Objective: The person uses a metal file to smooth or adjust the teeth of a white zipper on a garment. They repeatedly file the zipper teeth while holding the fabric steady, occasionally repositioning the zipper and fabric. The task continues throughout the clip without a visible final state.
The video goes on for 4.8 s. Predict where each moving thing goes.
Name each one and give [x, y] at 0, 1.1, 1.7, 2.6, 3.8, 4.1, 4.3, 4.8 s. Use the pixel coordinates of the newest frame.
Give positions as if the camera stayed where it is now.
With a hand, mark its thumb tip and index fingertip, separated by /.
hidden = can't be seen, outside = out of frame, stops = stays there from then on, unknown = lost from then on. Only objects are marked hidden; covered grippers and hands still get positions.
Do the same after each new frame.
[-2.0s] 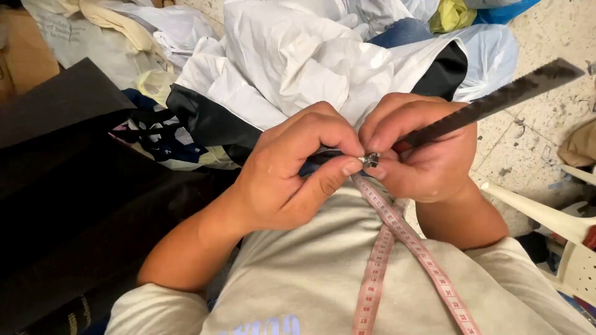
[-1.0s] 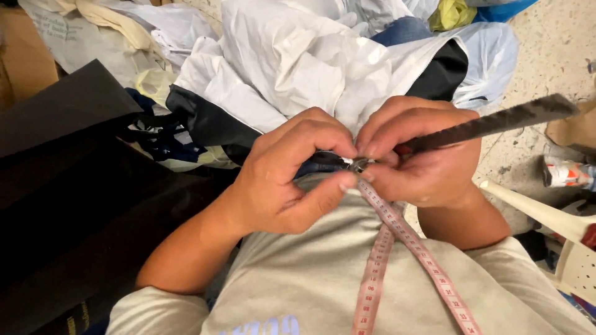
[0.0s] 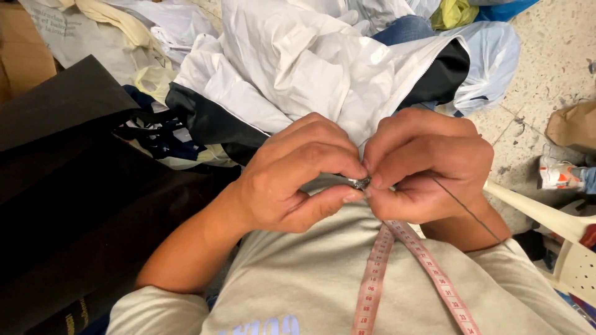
metal saw-blade file with red end: [461, 205] [416, 194] [394, 182] [426, 167] [507, 210] [509, 209] [506, 214] [476, 176]
white and black zippered jacket: [312, 74] [320, 77] [321, 75] [329, 71] [339, 74] stops
left hand: [351, 193]/[361, 173] [358, 188]/[359, 174] [353, 175]/[356, 164] [358, 161]/[360, 154] [368, 168]/[369, 164] stops
right hand: [362, 187]/[376, 180] [357, 177]/[371, 170] [357, 178]/[367, 163] [443, 206]/[417, 181] [477, 200]/[437, 202] [480, 203]/[440, 204] [475, 203]/[438, 203] [436, 167]/[397, 167]

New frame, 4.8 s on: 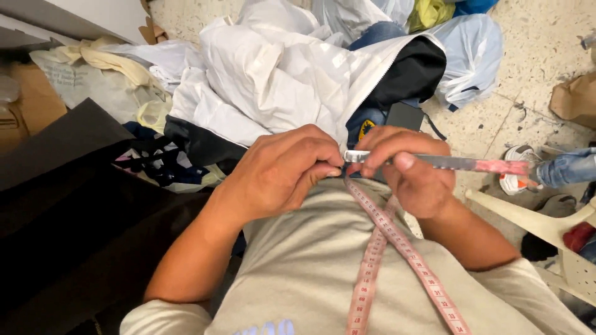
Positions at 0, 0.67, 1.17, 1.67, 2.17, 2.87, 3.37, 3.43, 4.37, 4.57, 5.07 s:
metal saw-blade file with red end: [438, 162] [451, 189] [329, 235] [323, 275] [463, 198] [495, 161] [484, 143] [485, 142] [474, 177] [486, 181] [499, 179]
white and black zippered jacket: [296, 86] [327, 73] [249, 196] [225, 224] [346, 102] [350, 88] [349, 84] [350, 85] [351, 78] [358, 79] [357, 79]
left hand: [335, 165]/[336, 162] [367, 152]/[370, 145] unknown
right hand: [400, 158]/[367, 164] [389, 173]/[385, 166] [275, 250]/[269, 241] [282, 272]/[277, 272] [405, 172]/[419, 161] [409, 166]/[423, 152] [405, 155]/[411, 141] [405, 155]/[410, 141] [402, 153]/[429, 139] [408, 167]/[439, 146] [412, 183]/[434, 158]

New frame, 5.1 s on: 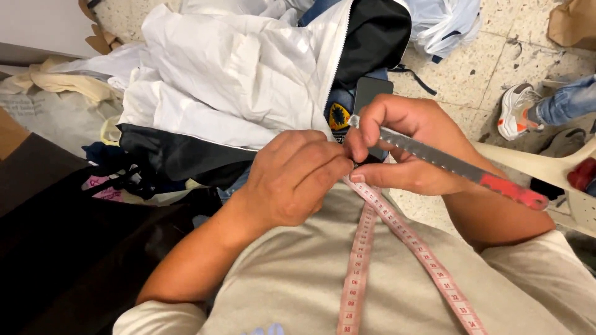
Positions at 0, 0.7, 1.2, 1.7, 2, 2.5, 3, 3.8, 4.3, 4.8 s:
metal saw-blade file with red end: [445, 161] [433, 172] [433, 149] [401, 169] [399, 157] [386, 161] [387, 164] [384, 207] [378, 209] [394, 200]
white and black zippered jacket: [263, 73] [265, 72] [262, 72] [259, 71] [256, 73] [253, 77] [251, 77] [236, 86] stops
left hand: [335, 167]/[348, 161] [339, 153]/[343, 149] [328, 151]/[339, 149] [326, 150]/[334, 149] [320, 154]/[321, 139] [305, 137]/[317, 141] [312, 142]/[316, 147] [295, 188]/[302, 181] [307, 187]/[300, 188] [302, 193]/[304, 190]
right hand: [354, 177]/[373, 146] [350, 160]/[371, 143] [345, 160]/[353, 142] [327, 170]/[331, 150] [327, 157]/[343, 132] [320, 154]/[341, 134] [321, 156]/[342, 137] [312, 182]/[338, 171] [317, 175]/[335, 172] [321, 189]/[336, 174]

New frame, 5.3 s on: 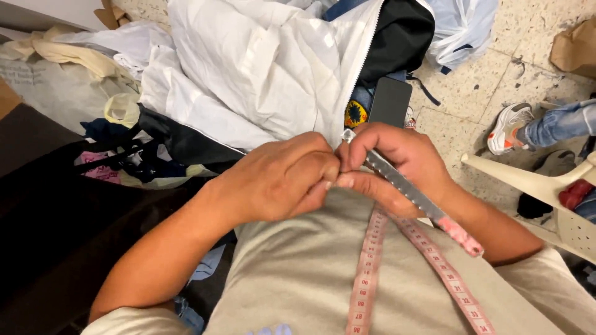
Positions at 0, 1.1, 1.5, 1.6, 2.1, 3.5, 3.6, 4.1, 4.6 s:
metal saw-blade file with red end: [410, 191] [366, 161] [368, 185] [367, 187] [368, 180] [402, 201] [400, 202] [392, 183] [385, 177]
white and black zippered jacket: [279, 71] [266, 65] [261, 68] [261, 68] [257, 70] [264, 73] [267, 72] [273, 70] [271, 67]
left hand: [325, 174]/[328, 174] [282, 138]/[287, 129] [293, 163]/[284, 152] [292, 166]/[286, 158] [290, 170]/[281, 172] [294, 166]/[298, 179] [293, 167]/[297, 179] [303, 165]/[309, 165] [304, 163]/[300, 145]
right hand: [340, 180]/[356, 166] [297, 139]/[320, 127] [306, 156]/[326, 159] [306, 157]/[326, 162] [303, 170]/[327, 154] [336, 172]/[336, 175] [337, 172]/[336, 175] [336, 169]/[328, 168] [318, 168]/[335, 160]

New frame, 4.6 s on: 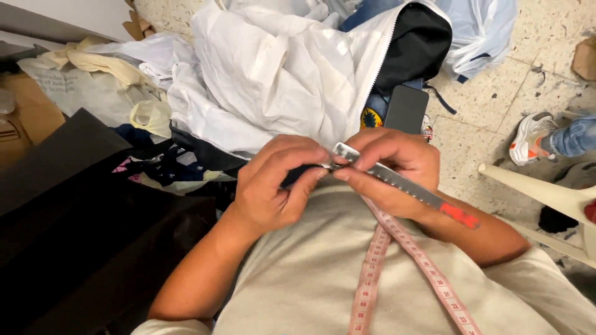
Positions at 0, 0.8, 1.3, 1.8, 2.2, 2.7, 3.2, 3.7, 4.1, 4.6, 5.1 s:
metal saw-blade file with red end: [406, 186] [423, 179] [423, 170] [358, 180] [384, 226] [407, 188] [410, 168] [412, 185] [403, 183] [391, 194] [393, 199]
white and black zippered jacket: [298, 79] [293, 79] [294, 75] [281, 84] [273, 83] [234, 111] [238, 101] [248, 99] [248, 98] [252, 99] [251, 106]
left hand: [328, 170]/[325, 153] [330, 158]/[334, 162] [321, 163]/[335, 151] [295, 160]/[280, 128] [281, 148]/[274, 119] [266, 183]/[287, 159] [286, 182]/[263, 136] [308, 171]/[267, 140] [319, 168]/[280, 153] [305, 180]/[289, 138] [316, 190]/[289, 166]
right hand: [340, 175]/[357, 168] [344, 169]/[363, 154] [345, 172]/[365, 153] [312, 152]/[329, 148] [328, 197]/[314, 186] [310, 169]/[336, 136] [314, 141]/[337, 125] [333, 132]/[356, 136] [338, 148]/[368, 141] [327, 171]/[352, 168] [334, 177]/[364, 171]

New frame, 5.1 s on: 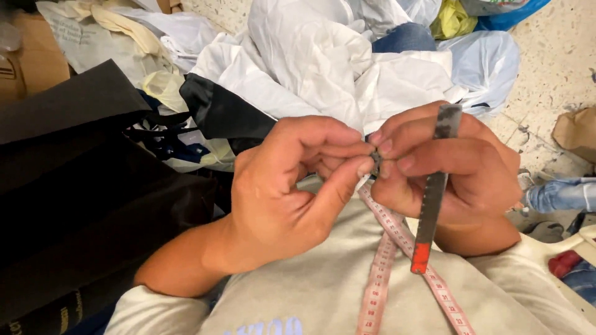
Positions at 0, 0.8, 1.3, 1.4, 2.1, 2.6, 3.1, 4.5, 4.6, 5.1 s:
metal saw-blade file with red end: [434, 188] [421, 207] [433, 211] [429, 210] [408, 206] [445, 204] [450, 214] [451, 164] [449, 164] [428, 167]
white and black zippered jacket: [321, 74] [322, 81] [323, 87] [323, 86] [329, 80] [337, 78] [331, 82] [329, 72] stops
left hand: [367, 165]/[348, 137] [359, 187]/[354, 162] [373, 190]/[371, 180] [370, 188]/[369, 184] [362, 156]/[365, 164] [366, 175]/[373, 165] [363, 197]/[378, 179] [382, 121]/[367, 133] [378, 120]/[364, 133] [378, 114]/[357, 130]
right hand: [378, 161]/[410, 159] [370, 191]/[392, 183] [385, 195]/[410, 188] [383, 194]/[405, 188] [363, 199]/[382, 191] [380, 182]/[420, 181] [384, 198]/[425, 188] [393, 138]/[422, 132] [391, 140]/[421, 133] [382, 137]/[409, 140]

